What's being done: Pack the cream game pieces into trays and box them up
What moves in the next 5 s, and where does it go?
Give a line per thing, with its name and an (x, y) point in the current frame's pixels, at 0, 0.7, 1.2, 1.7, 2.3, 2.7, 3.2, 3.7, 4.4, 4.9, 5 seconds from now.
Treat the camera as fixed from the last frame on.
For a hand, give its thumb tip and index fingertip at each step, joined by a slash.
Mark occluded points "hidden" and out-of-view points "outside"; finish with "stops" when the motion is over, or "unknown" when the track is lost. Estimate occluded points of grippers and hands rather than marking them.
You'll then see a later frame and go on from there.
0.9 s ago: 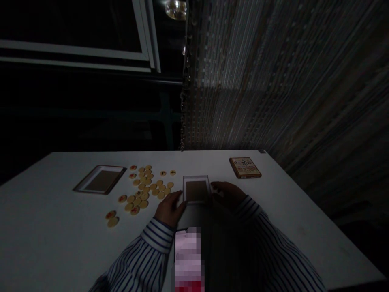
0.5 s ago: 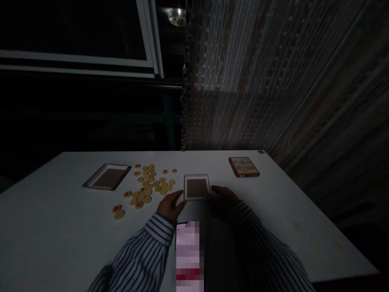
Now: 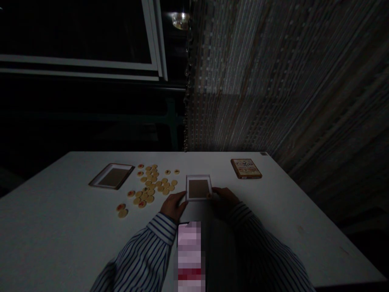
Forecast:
round cream game piece: (166, 192) hidden hidden hidden hidden (166, 188) (167, 185) (168, 184) (172, 186) stops
left hand: (186, 201)/(186, 192) (177, 195)/(177, 187) (166, 197)/(165, 189) (167, 195)/(166, 189) (167, 196)/(167, 190) (167, 192)/(167, 184) (168, 189)/(167, 183) (166, 186)/(167, 183) (169, 186)/(172, 187) (170, 186)/(174, 190) (171, 187)/(175, 190)
right hand: (212, 200)/(209, 191) (216, 193)/(215, 184) (202, 181)/(199, 176) (184, 181)/(181, 175) (181, 182)/(179, 177) (180, 183)/(178, 177) (181, 184)/(178, 178) (180, 185)/(177, 178) (179, 186)/(175, 184) (178, 187)/(176, 189) (178, 187)/(177, 189)

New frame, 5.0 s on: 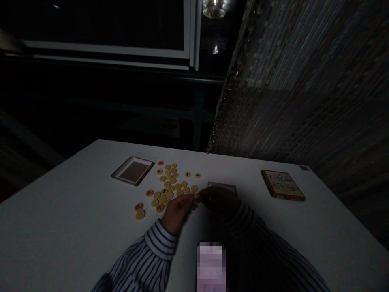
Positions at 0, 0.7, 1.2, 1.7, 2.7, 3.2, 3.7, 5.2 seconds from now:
round cream game piece: (196, 197) (200, 200) (207, 195) (215, 196) hidden hidden hidden hidden
left hand: (194, 198)/(197, 200) (199, 201)/(199, 199) (205, 195)/(205, 193) (214, 194)/(214, 192) (221, 202)/(221, 201) (222, 203)/(223, 205) (220, 203)/(220, 204) (208, 202)/(209, 196)
right hand: (202, 198)/(200, 200) (204, 200)/(204, 203) (219, 196)/(215, 194) (235, 202)/(230, 197) (229, 205)/(224, 200) (230, 206)/(223, 202) (226, 209)/(222, 202) (230, 209)/(228, 207)

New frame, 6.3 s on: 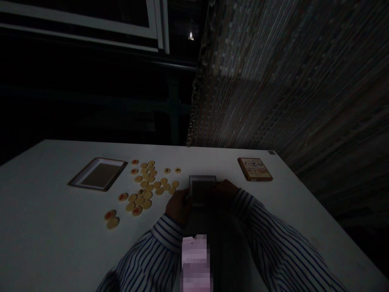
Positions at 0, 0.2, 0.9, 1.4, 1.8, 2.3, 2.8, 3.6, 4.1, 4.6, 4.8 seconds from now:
right hand: (210, 202)/(207, 199) (209, 202)/(208, 201) (210, 202)/(209, 201) (209, 202)/(207, 201) (210, 201)/(208, 201) (209, 202)/(207, 202) (209, 202)/(207, 202) (223, 200)/(216, 194) (224, 206)/(218, 194) stops

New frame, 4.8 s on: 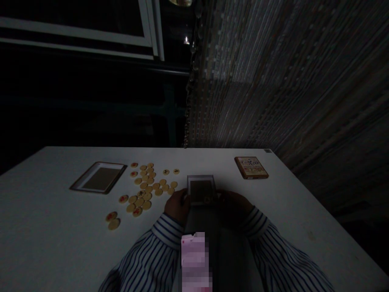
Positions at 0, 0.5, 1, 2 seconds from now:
left hand: (188, 196)/(188, 190) (183, 195)/(183, 192) (156, 189)/(157, 188) (157, 191)/(160, 185)
right hand: (219, 203)/(215, 191) (224, 199)/(219, 193) (209, 196)/(206, 194) (172, 192)/(172, 189)

